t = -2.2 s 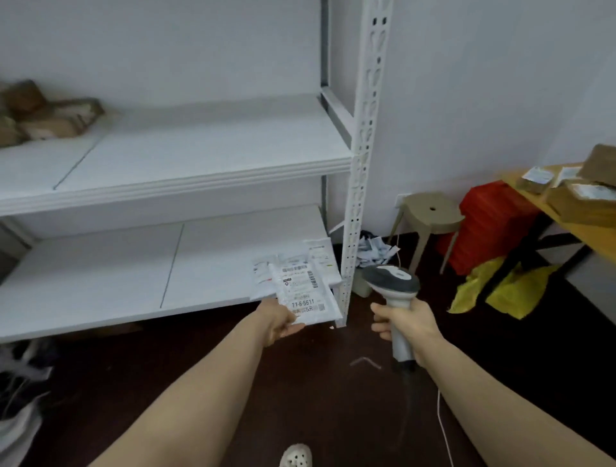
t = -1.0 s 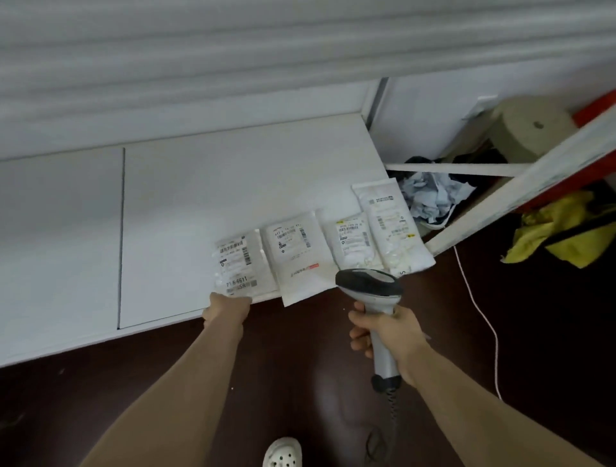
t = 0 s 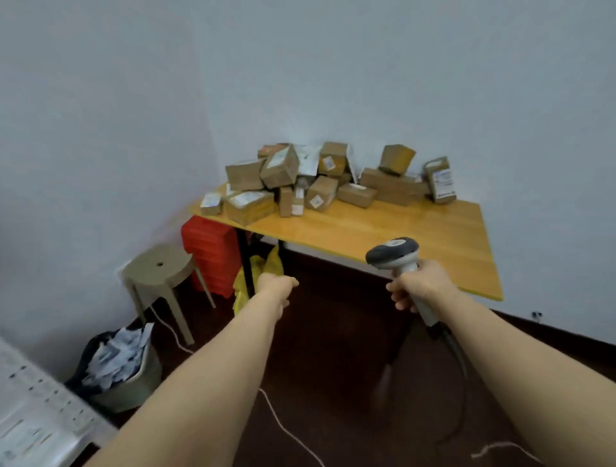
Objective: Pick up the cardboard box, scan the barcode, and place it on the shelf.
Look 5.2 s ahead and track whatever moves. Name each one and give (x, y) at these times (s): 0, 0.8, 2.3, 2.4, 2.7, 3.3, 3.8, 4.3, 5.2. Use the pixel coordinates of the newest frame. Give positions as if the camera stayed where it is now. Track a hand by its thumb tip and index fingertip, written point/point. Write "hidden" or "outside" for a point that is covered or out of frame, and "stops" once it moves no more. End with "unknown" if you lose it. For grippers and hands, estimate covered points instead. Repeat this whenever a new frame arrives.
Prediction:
gray handheld barcode scanner: (404, 270) (494, 178) (480, 172) (473, 170) (454, 173) (456, 149) (466, 155) (470, 155) (472, 155)
cardboard box with blue-marked label and handwriting: (439, 180) (439, 180) (442, 179) (433, 177) (411, 182) (410, 142) (393, 164) (384, 166) (370, 172)
left hand: (295, 285)/(283, 283) (422, 181)/(409, 178) (440, 154)/(433, 169) (432, 145)/(424, 166) (406, 148)/(396, 169) (421, 151)/(415, 156) (410, 173)/(392, 169) (404, 177)/(387, 168) (391, 183)/(371, 175)
right hand: (394, 288)/(395, 290) (477, 187)/(478, 187) (464, 177)/(465, 174) (456, 175)/(456, 172) (435, 182)/(437, 175) (438, 145)/(434, 148) (440, 163)/(448, 163) (445, 163)/(456, 162) (447, 164)/(462, 164)

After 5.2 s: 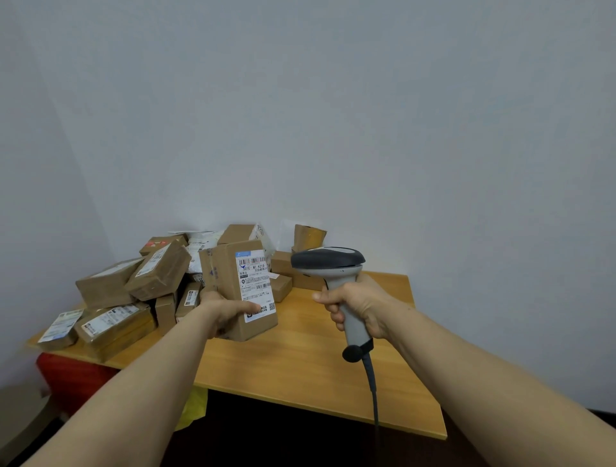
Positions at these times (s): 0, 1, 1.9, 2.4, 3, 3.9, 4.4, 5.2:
gray handheld barcode scanner: (341, 286) (167, 432) hidden hidden hidden hidden hidden (95, 362)
cardboard box with blue-marked label and handwriting: (242, 289) (63, 465) hidden hidden hidden hidden hidden hidden
left hand: (260, 312)/(237, 298) outside unknown
right hand: (310, 301)/(327, 301) outside/(144, 440) unknown

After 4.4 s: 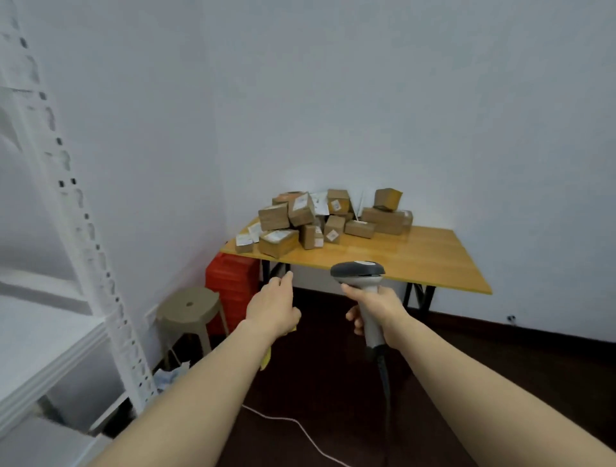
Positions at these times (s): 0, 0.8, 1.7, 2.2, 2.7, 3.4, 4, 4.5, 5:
gray handheld barcode scanner: (365, 290) (331, 228) (317, 207) (340, 199) (376, 191) (378, 188) (364, 186) (353, 190) (327, 216)
cardboard box with 2004 label: (301, 209) (301, 209) (301, 210) (311, 197) (353, 200) (332, 197) (312, 196) (314, 198) (291, 219)
left hand: (296, 306)/(289, 266) (291, 246)/(279, 239) (294, 207)/(290, 221) (319, 200)/(315, 203) (357, 198)/(351, 204) (343, 197)/(328, 199) (323, 199)/(310, 199) (314, 194)/(308, 201) (291, 221)/(277, 228)
right hand: (341, 287)/(346, 295) (321, 233)/(325, 234) (309, 203)/(314, 205) (332, 196)/(337, 198) (366, 194)/(370, 193) (367, 192)/(372, 192) (353, 192)/(359, 191) (342, 194)/(347, 192) (316, 224)/(320, 218)

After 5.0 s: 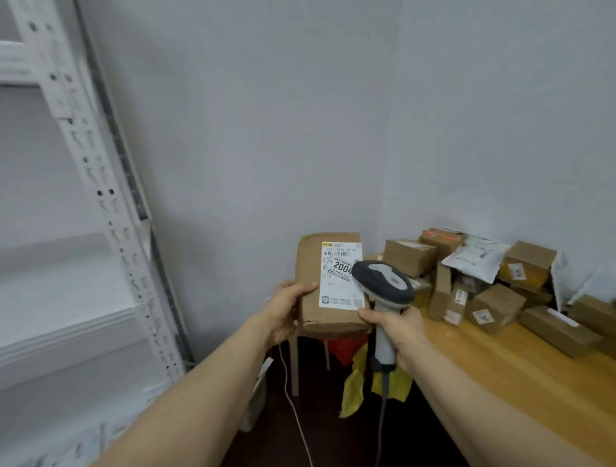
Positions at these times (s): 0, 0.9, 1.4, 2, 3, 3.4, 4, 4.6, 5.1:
gray handheld barcode scanner: (385, 303) outside outside outside outside outside outside (438, 303) (446, 254)
cardboard box with 2004 label: (333, 283) outside outside outside outside hidden hidden hidden hidden
left hand: (319, 289)/(312, 287) outside outside outside outside outside/(8, 316) (268, 376)/(274, 373) (362, 281)/(351, 286) (392, 234)/(378, 250)
right hand: (356, 309)/(374, 301) outside outside outside outside outside outside/(302, 466) (413, 298)/(420, 296) (430, 252)/(432, 249)

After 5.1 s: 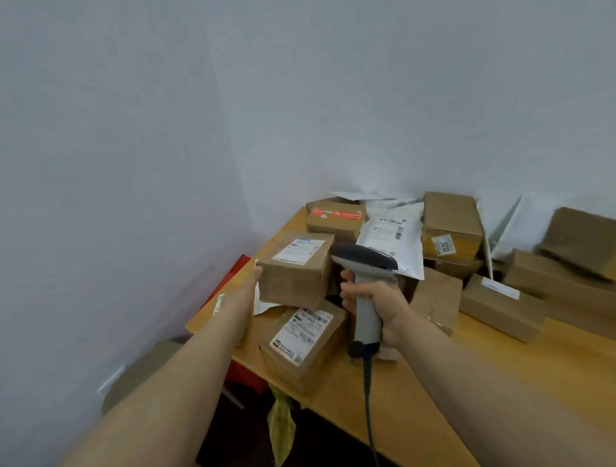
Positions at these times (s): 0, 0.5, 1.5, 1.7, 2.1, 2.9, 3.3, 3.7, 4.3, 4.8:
gray handheld barcode scanner: (368, 285) (341, 269) hidden hidden hidden hidden hidden hidden hidden hidden
wide cardboard box with blue-marked label: (296, 268) (298, 266) outside outside outside outside outside outside hidden hidden
left hand: (261, 260)/(246, 286) (282, 261)/(274, 273) outside outside outside unknown
right hand: (338, 289)/(340, 279) (317, 276)/(324, 268) unknown

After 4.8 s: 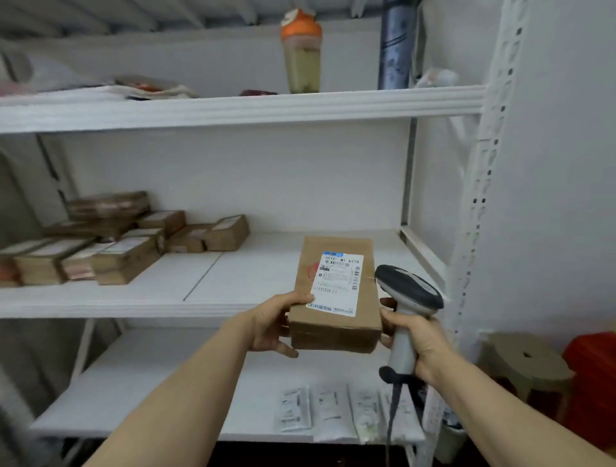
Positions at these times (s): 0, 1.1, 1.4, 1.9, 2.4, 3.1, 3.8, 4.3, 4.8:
gray handheld barcode scanner: (407, 313) (201, 261) (180, 263) (205, 258) (352, 304) outside outside outside outside
wide cardboard box with blue-marked label: (335, 293) (163, 259) (152, 251) (150, 249) hidden hidden hidden hidden hidden
left hand: (315, 301)/(315, 312) (145, 258)/(147, 269) (154, 271)/(154, 245) (151, 256)/(156, 239) (314, 281)/(333, 267) outside outside outside outside
right hand: (376, 316)/(380, 306) (180, 266)/(186, 266) (160, 266)/(169, 268) (189, 264)/(192, 261) (330, 310)/(337, 306) outside outside outside outside

